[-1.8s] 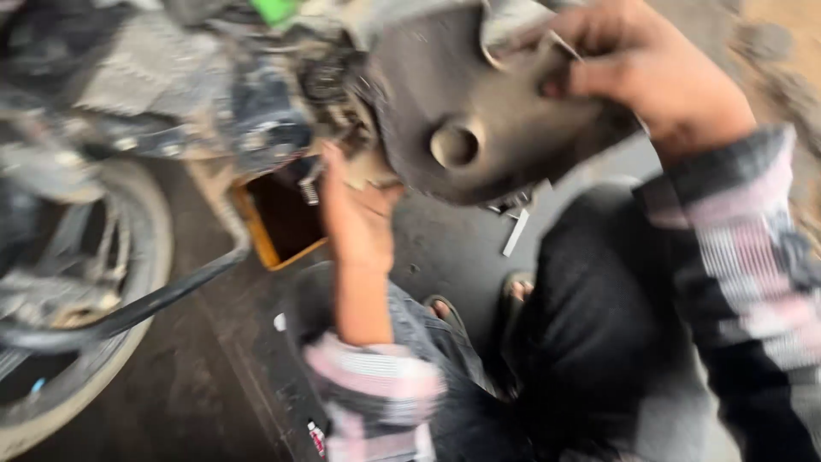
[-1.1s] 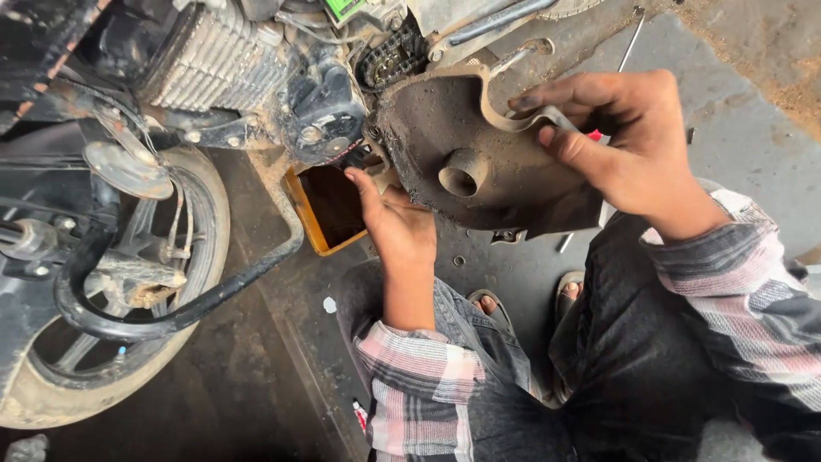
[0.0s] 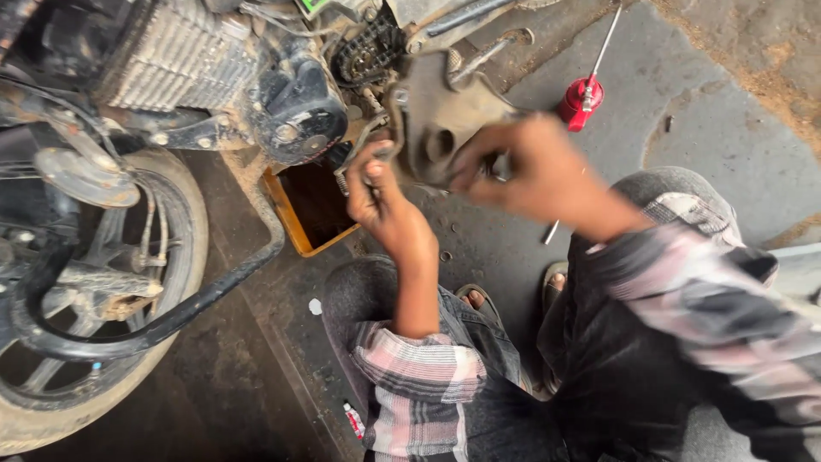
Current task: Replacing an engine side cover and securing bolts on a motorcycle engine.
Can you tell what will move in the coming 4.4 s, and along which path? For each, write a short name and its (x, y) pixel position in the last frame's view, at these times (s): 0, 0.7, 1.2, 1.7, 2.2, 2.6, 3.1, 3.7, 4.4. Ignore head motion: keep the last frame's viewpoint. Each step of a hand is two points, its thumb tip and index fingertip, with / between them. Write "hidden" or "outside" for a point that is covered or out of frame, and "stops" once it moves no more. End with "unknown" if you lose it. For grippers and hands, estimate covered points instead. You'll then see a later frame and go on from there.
black engine side cover: (445, 118) (400, 70) (422, 55) (447, 87) (420, 110) (425, 102) (444, 109) (439, 103) (436, 98)
curved metal chain guide plate: hidden (495, 83) (519, 80) outside (321, 137) (318, 109) (288, 192) (280, 206) (282, 197)
left hand: (374, 161)/(390, 146) (329, 147)/(346, 135) (329, 122)/(341, 105) (347, 143)/(361, 122) (345, 162)/(361, 140) (354, 150)/(371, 131) stops
right hand: (473, 182)/(466, 166) (638, 148)/(635, 135) (545, 160)/(551, 152) (760, 52)/(750, 62) (475, 91)/(480, 92) (488, 97)/(477, 92) (484, 149)/(475, 125) (467, 161)/(449, 143) (471, 159)/(453, 139)

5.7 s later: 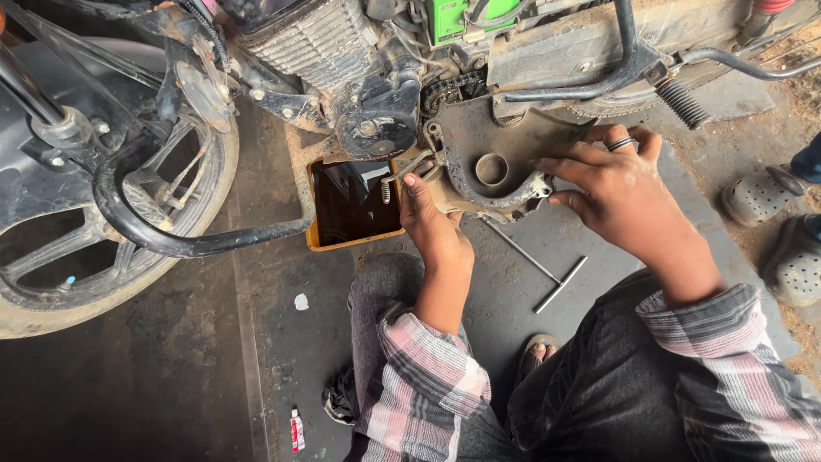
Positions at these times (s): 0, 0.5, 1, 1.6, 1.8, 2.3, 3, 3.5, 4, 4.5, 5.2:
black engine side cover: (500, 151) (498, 151) (500, 153) (498, 153) (501, 155) (502, 154) (516, 162) (546, 191) (519, 166) (569, 153) (551, 190)
curved metal chain guide plate: (472, 193) (471, 193) (471, 192) (469, 194) (471, 197) (472, 199) (469, 209) (484, 235) (473, 201) hidden hidden
left hand: (406, 177)/(428, 165) (406, 177)/(426, 168) (404, 180)/(428, 168) (401, 180)/(418, 168) (403, 180)/(426, 168) (404, 183)/(422, 169) (409, 185)/(428, 174) (434, 176)/(461, 171) (419, 166)/(427, 165) (424, 162)/(436, 139) (495, 176)/(450, 122)
right hand: (552, 205)/(539, 164) (546, 204)/(538, 164) (548, 199)/(540, 162) (547, 200)/(540, 165) (550, 195)/(543, 167) (548, 181)/(552, 161) (620, 149)/(645, 101) (702, 183)/(598, 114) (536, 237)/(514, 189) (629, 171)/(626, 136) (596, 183)/(587, 161)

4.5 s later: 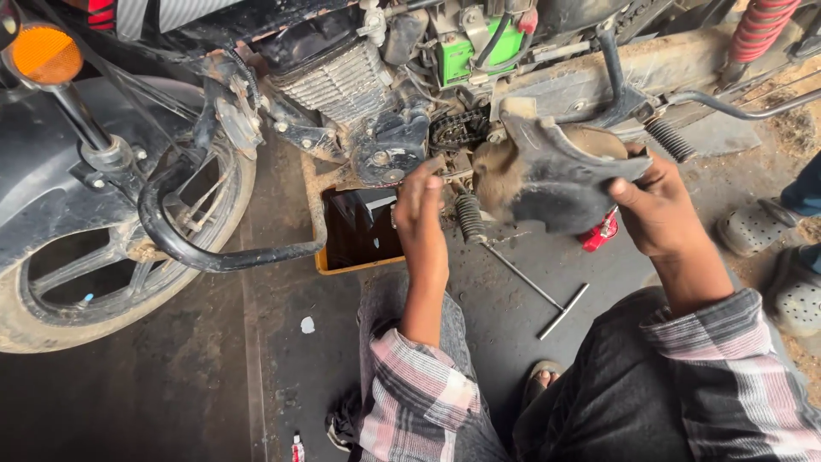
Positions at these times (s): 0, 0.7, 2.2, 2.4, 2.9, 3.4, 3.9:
black engine side cover: (554, 173) (540, 207) (512, 144) (500, 152) (484, 141) (482, 142) (475, 146)
left hand: (425, 179)/(436, 161) (489, 189)/(449, 144) (482, 164)/(464, 137) (467, 170)/(454, 142) (452, 161)/(434, 137) (449, 165)/(433, 141) (444, 169)/(432, 143)
right hand: (607, 188)/(603, 159) (580, 200)/(570, 181) (518, 168)/(529, 142) (501, 178)/(511, 159) (490, 165)/(511, 143) (486, 165)/(509, 139) (478, 167)/(512, 137)

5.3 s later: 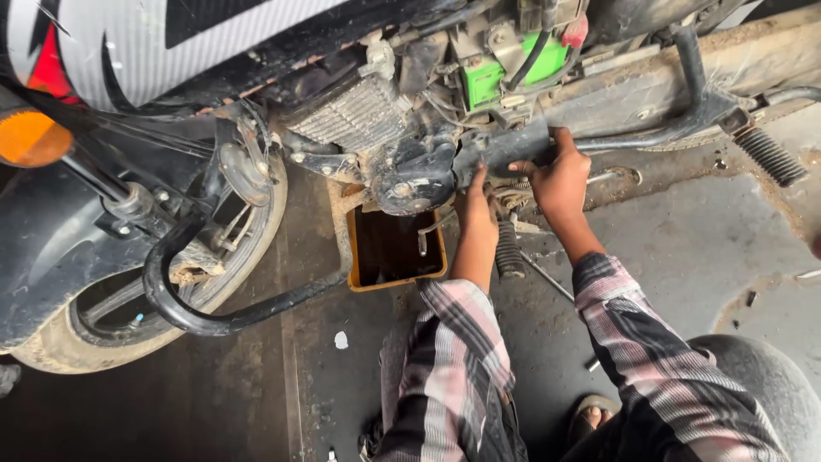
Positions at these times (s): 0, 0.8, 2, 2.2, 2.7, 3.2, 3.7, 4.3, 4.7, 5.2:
black engine side cover: (504, 149) (522, 156) (499, 163) (491, 159) (486, 146) hidden hidden (504, 102) (510, 123) (501, 123)
small metal bolt: hidden hidden hidden hidden hidden hidden hidden (691, 374) (635, 318) (571, 252)
left hand: (485, 165)/(483, 173) (491, 157)/(471, 170) (479, 164)/(463, 180) (473, 163)/(456, 182) (482, 129)/(471, 149) unknown
right hand: (510, 165)/(549, 133) (512, 175)/(572, 125) (637, 133)/(649, 116) (676, 163)/(702, 141) (679, 348)/(680, 345) (655, 446)/(656, 439) outside (697, 407)/(697, 400) (673, 360)/(676, 359) (582, 238)/(585, 225)

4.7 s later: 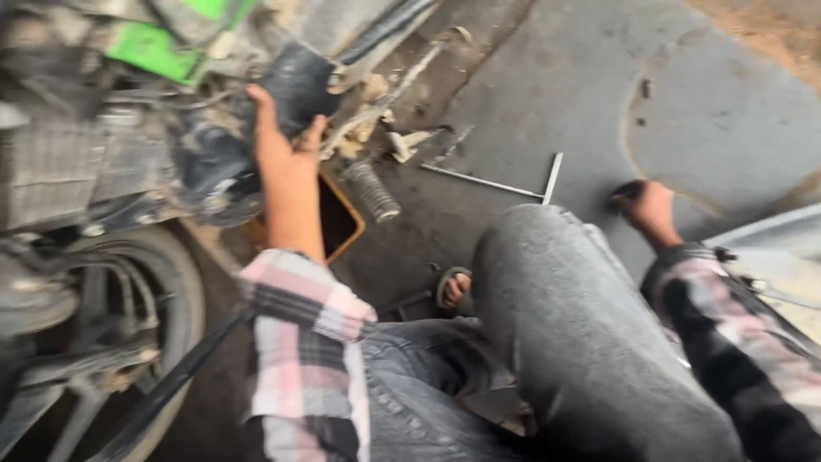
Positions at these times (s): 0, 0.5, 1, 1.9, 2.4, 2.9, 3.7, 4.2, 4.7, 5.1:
black engine side cover: (295, 87) (296, 88) (301, 82) (319, 93) (317, 96) (317, 93) (322, 94) (312, 94) (289, 117) (301, 118)
small metal bolt: (551, 188) (458, 165) (369, 143) hidden hidden hidden hidden hidden hidden hidden
small dark metal bolt: (645, 89) (645, 89) (645, 89) (645, 89) (645, 89) (645, 89) (645, 89) (645, 89) (606, 89) (564, 90)
left hand: (248, 87)/(268, 93) (249, 91)/(283, 122) (260, 85)/(291, 115) (278, 88)/(303, 115) (273, 97)/(299, 128) (275, 96)/(303, 128) (281, 101)/(305, 122) (271, 83)/(300, 111) (252, 124)/(277, 127) (263, 127)/(299, 137)
right hand: (615, 197)/(617, 193) (422, 172)/(419, 155) (374, 148)/(373, 145) (361, 130)/(366, 135) (353, 131)/(365, 127) (351, 131)/(360, 131) (356, 139)/(372, 128) (431, 142)/(432, 129) (639, 114)/(652, 85) (647, 80)/(648, 82)

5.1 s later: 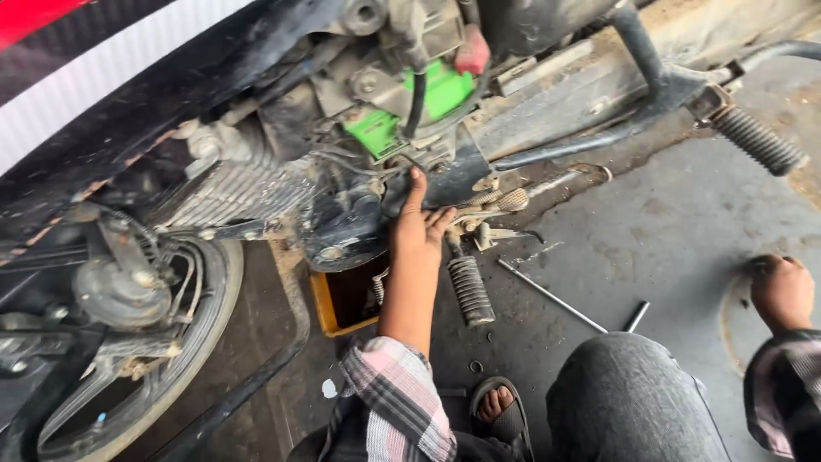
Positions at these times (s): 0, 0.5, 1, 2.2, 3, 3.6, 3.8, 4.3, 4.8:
black engine side cover: (443, 177) (442, 169) (454, 175) (460, 163) (456, 165) (463, 162) (465, 163) (471, 168) (465, 165)
small dark metal bolt: (710, 270) (647, 248) hidden hidden hidden hidden hidden hidden hidden
left hand: (416, 175)/(426, 188) (400, 171)/(418, 196) (416, 161)/(430, 173) (413, 167)/(430, 170) (408, 168)/(438, 165) (417, 160)/(439, 161) (417, 163)/(438, 162) (424, 164)/(444, 170) (418, 167)/(444, 167)
right hand: (755, 264)/(754, 266) (653, 258)/(664, 250) (436, 187)/(442, 181) (420, 182)/(435, 181) (432, 195)/(442, 192) (422, 195)/(439, 187) (425, 193)/(442, 189) (427, 185)/(436, 193) (420, 191)/(438, 195)

